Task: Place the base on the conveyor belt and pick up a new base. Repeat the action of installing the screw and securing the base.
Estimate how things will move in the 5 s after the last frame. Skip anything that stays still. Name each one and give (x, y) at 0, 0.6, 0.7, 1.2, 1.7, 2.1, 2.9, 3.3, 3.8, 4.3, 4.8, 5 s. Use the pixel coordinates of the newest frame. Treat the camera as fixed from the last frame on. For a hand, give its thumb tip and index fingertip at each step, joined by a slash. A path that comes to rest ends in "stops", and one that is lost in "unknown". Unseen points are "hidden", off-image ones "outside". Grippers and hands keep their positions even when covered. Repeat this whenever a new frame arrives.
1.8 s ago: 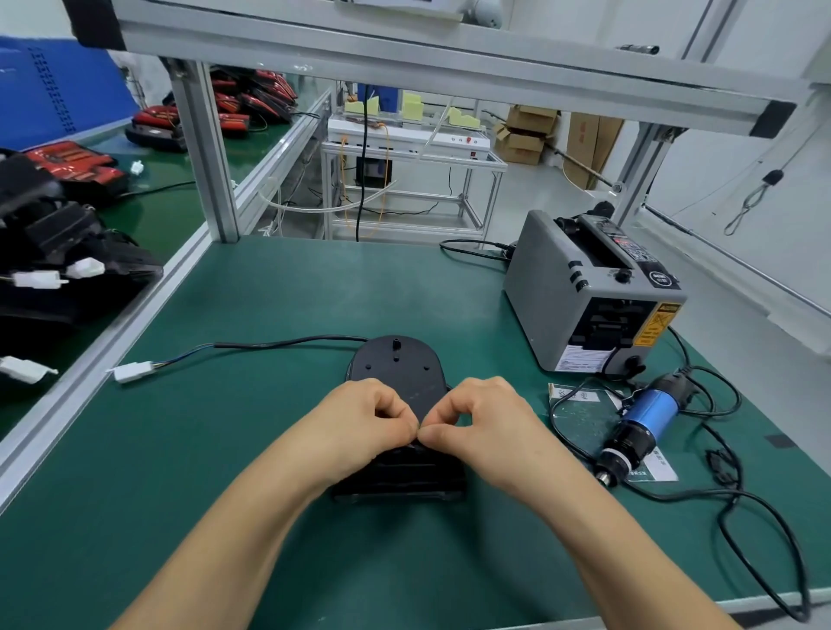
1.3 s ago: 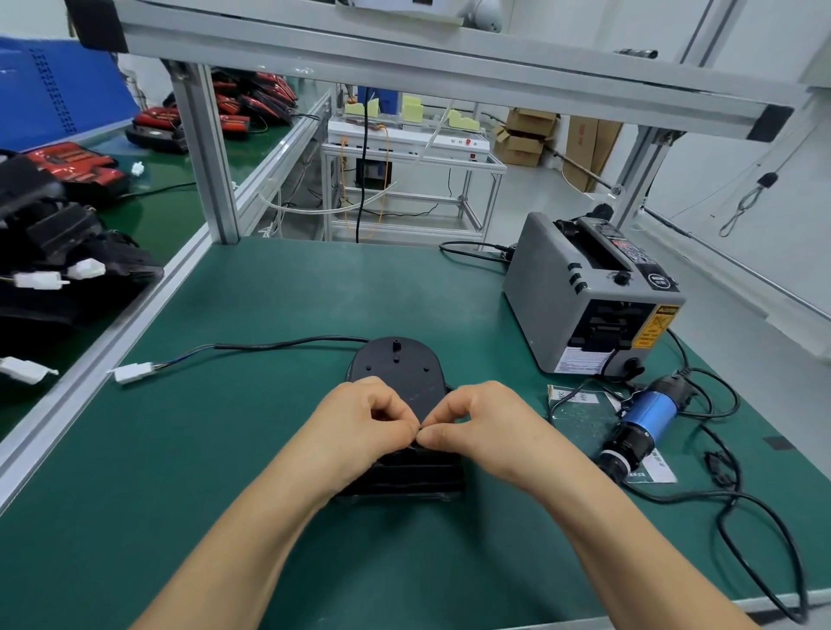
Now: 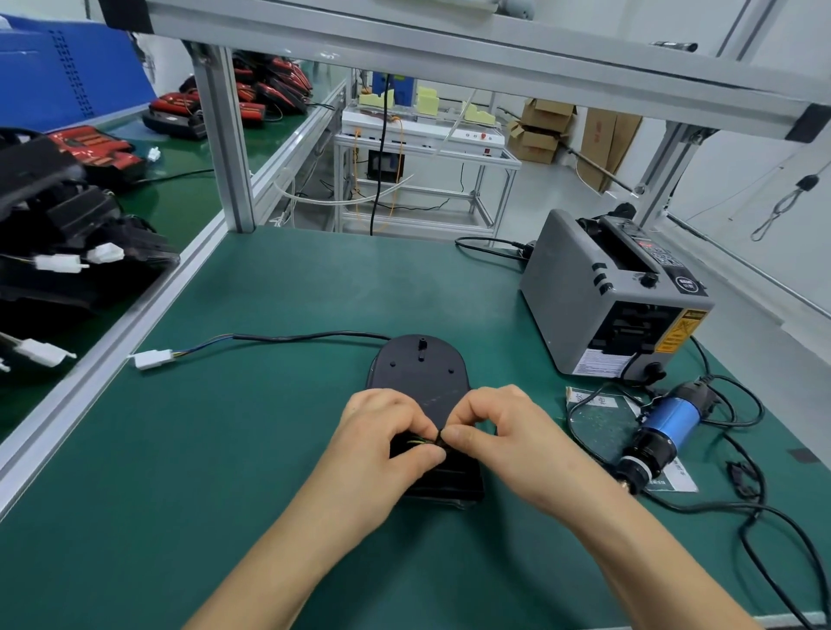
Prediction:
left hand: (441, 449)/(440, 447) (421, 450)/(419, 460) (421, 451)/(418, 459) (423, 454)/(421, 466) (430, 453)/(424, 467) (436, 463)/(430, 461) (422, 458)/(432, 457) (420, 456)/(434, 457) (424, 453)/(436, 459) (430, 453)/(439, 457) (431, 460)/(440, 462) (433, 452)/(438, 461)
right hand: (438, 430)/(447, 440) (432, 440)/(447, 446) (434, 438)/(445, 444) (440, 448)/(453, 455) (436, 442)/(445, 443) (434, 443)/(443, 437) (433, 442)/(442, 435) (428, 440)/(447, 435) (423, 436)/(442, 434) (420, 434)/(432, 436) (422, 430)/(434, 437) (422, 424)/(434, 435)

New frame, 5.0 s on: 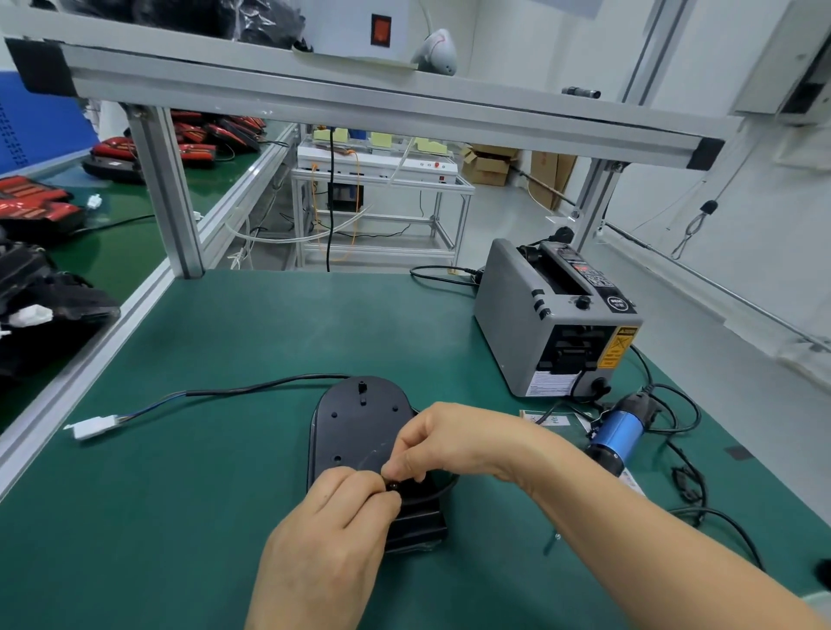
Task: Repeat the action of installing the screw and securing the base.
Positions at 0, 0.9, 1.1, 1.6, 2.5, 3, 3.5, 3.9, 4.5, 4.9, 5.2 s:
blue and black electric screwdriver: (614, 440) (607, 450) (611, 452) (645, 424) (648, 369) (516, 313) (457, 320) (442, 327) (423, 331) (410, 336) (416, 335)
left hand: (385, 496)/(391, 505) (391, 498)/(396, 508) (391, 498)/(394, 508) (392, 495)/(394, 507) (387, 497)/(392, 509) (385, 509)/(391, 511) (379, 513)/(390, 510) (379, 512)/(389, 506) (380, 513)/(391, 506) (381, 506)/(390, 504) (386, 506)/(391, 506)
right hand: (373, 469)/(386, 478) (595, 412)/(622, 452) (600, 422)/(622, 450) (653, 384)/(640, 398) (669, 314)/(652, 299) (500, 251)/(505, 230) (443, 259)/(445, 248) (424, 268)/(428, 257) (399, 274)/(407, 262) (382, 287)/(389, 270) (389, 284)/(391, 267)

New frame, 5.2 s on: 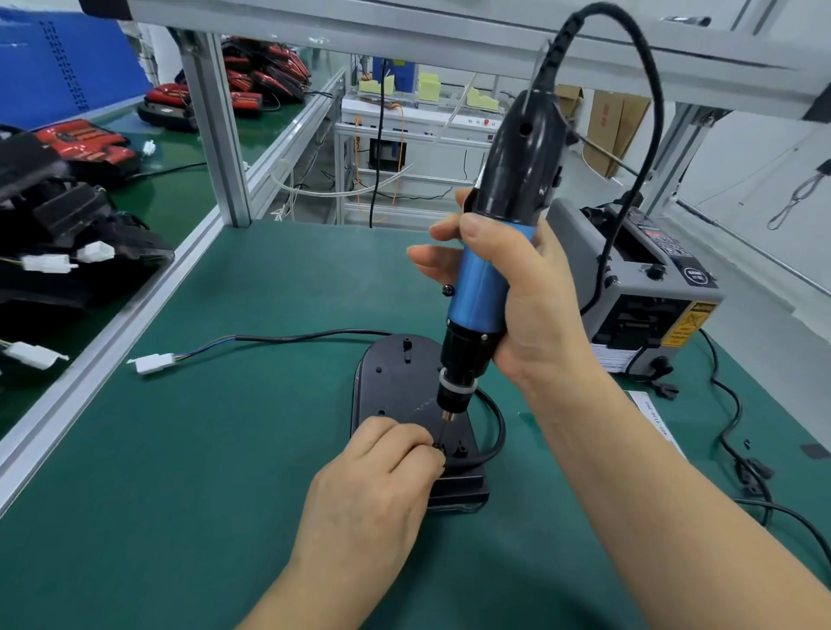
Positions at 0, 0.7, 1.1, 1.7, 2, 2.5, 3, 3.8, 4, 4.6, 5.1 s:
blue and black electric screwdriver: (483, 288) (513, 279) (672, 275) (727, 406) (714, 424) (700, 433) (691, 441) (689, 437) (690, 437) (700, 437) (700, 437)
right hand: (455, 231)/(456, 213) (479, 226)/(486, 215) (670, 216)/(652, 231) (740, 341)/(724, 360) (725, 365)/(709, 388) (703, 377)/(689, 403) (685, 388)/(696, 425) (659, 404)/(704, 391) (657, 405)/(705, 392) (654, 325)/(657, 331) (646, 318)/(648, 329)

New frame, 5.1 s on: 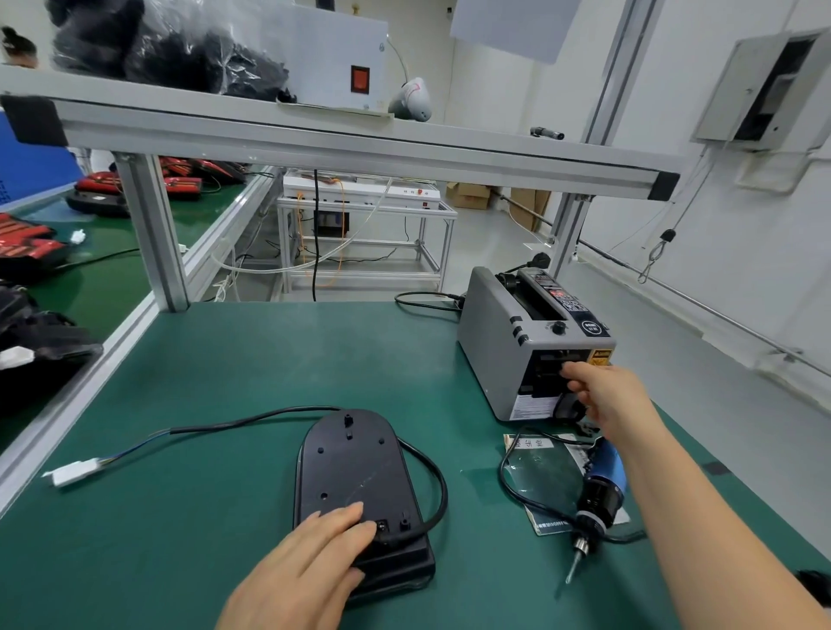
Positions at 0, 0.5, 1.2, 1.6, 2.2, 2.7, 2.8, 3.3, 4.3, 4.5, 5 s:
small piece of black tape: hidden hidden hidden (560, 375) (417, 437) (340, 473) (339, 474) (323, 487) (311, 476) (315, 469) (322, 496)
left hand: (363, 541)/(383, 535) (365, 541)/(378, 549) (365, 541)/(381, 528) (363, 540)/(382, 529) (344, 481)/(355, 488) (329, 470)/(332, 483) (328, 475)/(328, 491) (318, 478)/(328, 478) (291, 469)/(308, 474) (285, 467)/(306, 462) (308, 499)/(315, 443)
right hand: (560, 367)/(563, 376) (558, 366)/(565, 377) (561, 365)/(565, 374) (564, 375)/(563, 379) (440, 396)/(426, 436) (358, 422)/(345, 477) (354, 430)/(342, 479) (323, 478)/(324, 481) (308, 464)/(313, 467) (319, 457)/(323, 470) (327, 489)/(334, 502)

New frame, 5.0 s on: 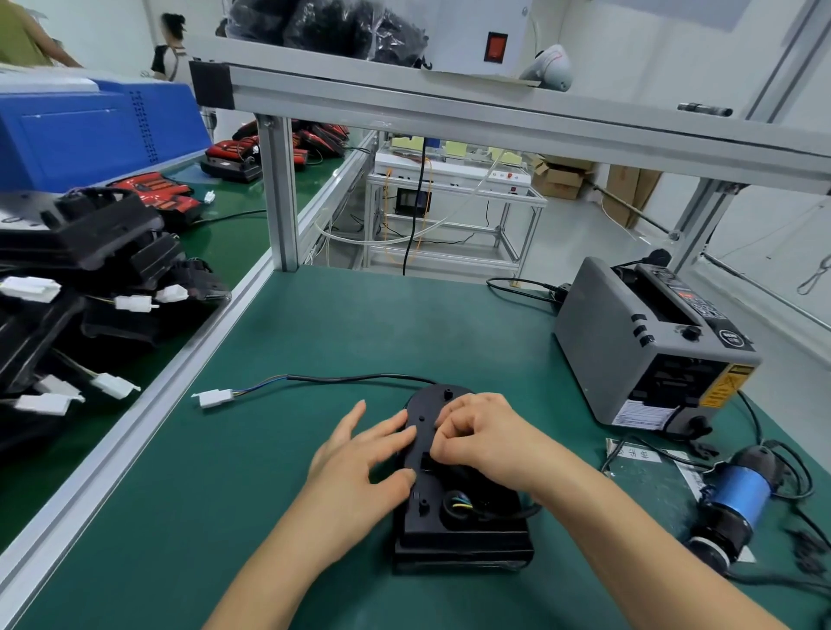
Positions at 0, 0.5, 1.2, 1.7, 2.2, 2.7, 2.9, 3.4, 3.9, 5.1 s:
left hand: (411, 461)/(420, 410) (411, 462)/(418, 410) (415, 483)/(427, 439) (381, 491)/(418, 478) (380, 489)/(416, 468) (371, 503)/(422, 461) (364, 510)/(422, 465) (375, 516)/(433, 466) (361, 523)/(419, 460) (363, 513)/(424, 470)
right hand: (429, 455)/(441, 469) (425, 448)/(435, 460) (426, 445)/(428, 455) (425, 444)/(434, 455) (461, 435)/(437, 427) (475, 445)/(452, 430) (475, 445)/(453, 429) (518, 445)/(503, 442) (514, 452)/(504, 466) (520, 455)/(499, 458)

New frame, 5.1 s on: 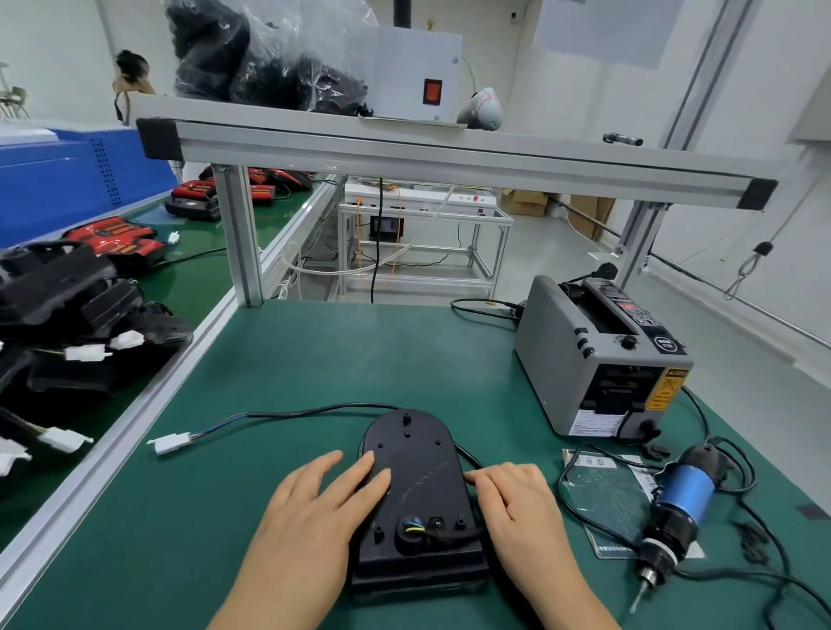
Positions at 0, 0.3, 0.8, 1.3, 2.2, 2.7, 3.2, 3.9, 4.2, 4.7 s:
black plastic base with cable and white connector: (414, 498) (414, 498) (414, 498) (414, 498) (414, 498) (415, 498) (437, 456) (426, 460) (423, 461) (316, 325)
small piece of black tape: hidden hidden hidden (383, 488) (383, 488) (383, 487) (408, 448) (396, 455) (393, 457) (283, 328)
left hand: (321, 548)/(383, 498) (322, 569)/(379, 505) (324, 523)/(368, 491) (304, 405)/(314, 371) (332, 433)/(322, 453) (360, 483)/(342, 524) (388, 479)/(358, 448) (407, 505)/(411, 494) (407, 504)/(417, 497) (298, 375)/(314, 360)
right hand: (477, 473)/(457, 479) (478, 473)/(457, 478) (478, 472)/(458, 478) (493, 467)/(477, 458) (491, 466)/(486, 452) (450, 477)/(470, 451) (463, 456)/(466, 434) (462, 433)/(462, 415) (465, 421)/(453, 426) (473, 449)/(448, 443)

